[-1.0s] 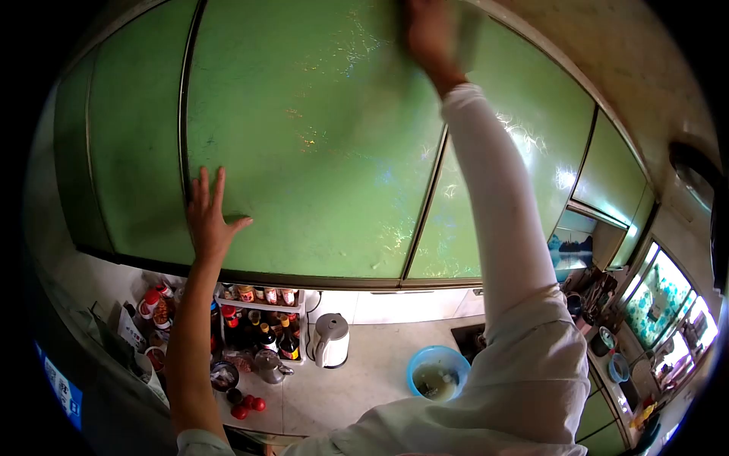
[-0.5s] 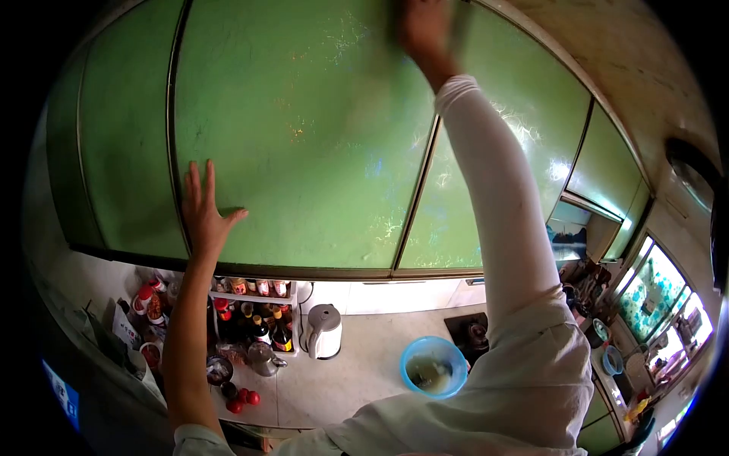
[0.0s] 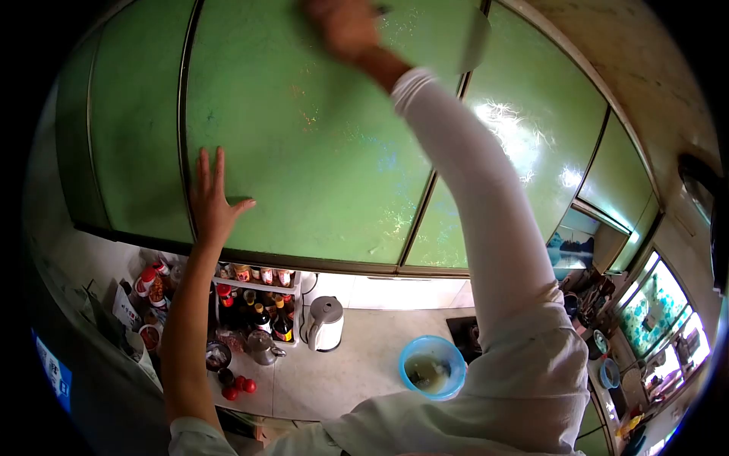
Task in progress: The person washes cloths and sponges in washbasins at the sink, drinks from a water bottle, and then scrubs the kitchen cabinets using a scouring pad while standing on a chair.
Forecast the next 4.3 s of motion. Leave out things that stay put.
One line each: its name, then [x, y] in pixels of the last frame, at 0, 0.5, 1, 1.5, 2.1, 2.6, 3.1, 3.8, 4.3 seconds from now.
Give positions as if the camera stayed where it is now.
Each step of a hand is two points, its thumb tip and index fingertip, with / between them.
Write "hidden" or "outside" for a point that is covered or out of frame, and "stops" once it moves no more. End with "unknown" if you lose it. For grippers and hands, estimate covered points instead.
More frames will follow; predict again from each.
dark scouring pad: [333, 9] [349, 67] [395, 90] [463, 43] [393, 134] [391, 186] [387, 199] [374, 174] [326, 200]
left hand: [249, 201]/[221, 148] [248, 202]/[221, 150] [248, 202]/[221, 149] [248, 202]/[221, 149] [249, 201]/[222, 150] [262, 211]/[231, 166] [280, 224]/[246, 184] [302, 267]/[279, 236] [307, 286]/[289, 256]
right hand: [321, 17]/[317, 10] [350, 70]/[336, 57] [392, 94]/[375, 83] [454, 45]/[449, 25] [396, 143]/[381, 133] [390, 200]/[381, 191] [387, 213]/[379, 207] [351, 194]/[349, 182] [325, 216]/[316, 208]

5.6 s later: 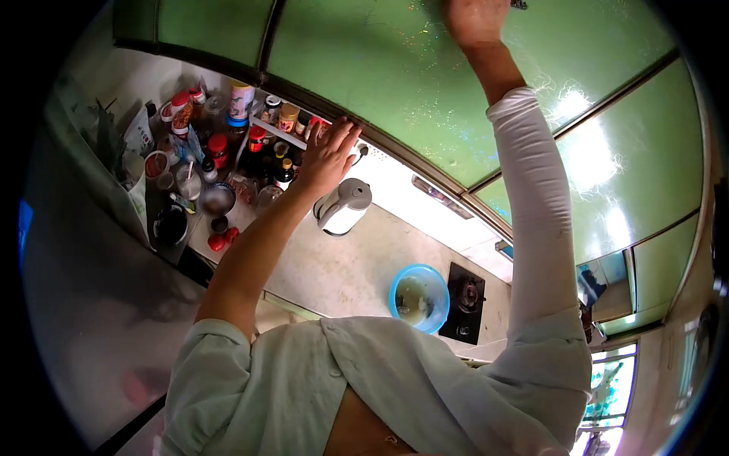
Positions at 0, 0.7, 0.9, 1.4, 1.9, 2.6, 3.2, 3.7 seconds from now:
dark scouring pad: [501, 3] [352, 36] outside [400, 115] [350, 85] [440, 151] [465, 172] [468, 165]
right hand: outside [341, 47]/[325, 37] outside [382, 135]/[363, 121] [335, 114]/[320, 102] [420, 172]/[406, 154] [449, 178]/[439, 161] [458, 168]/[454, 154]

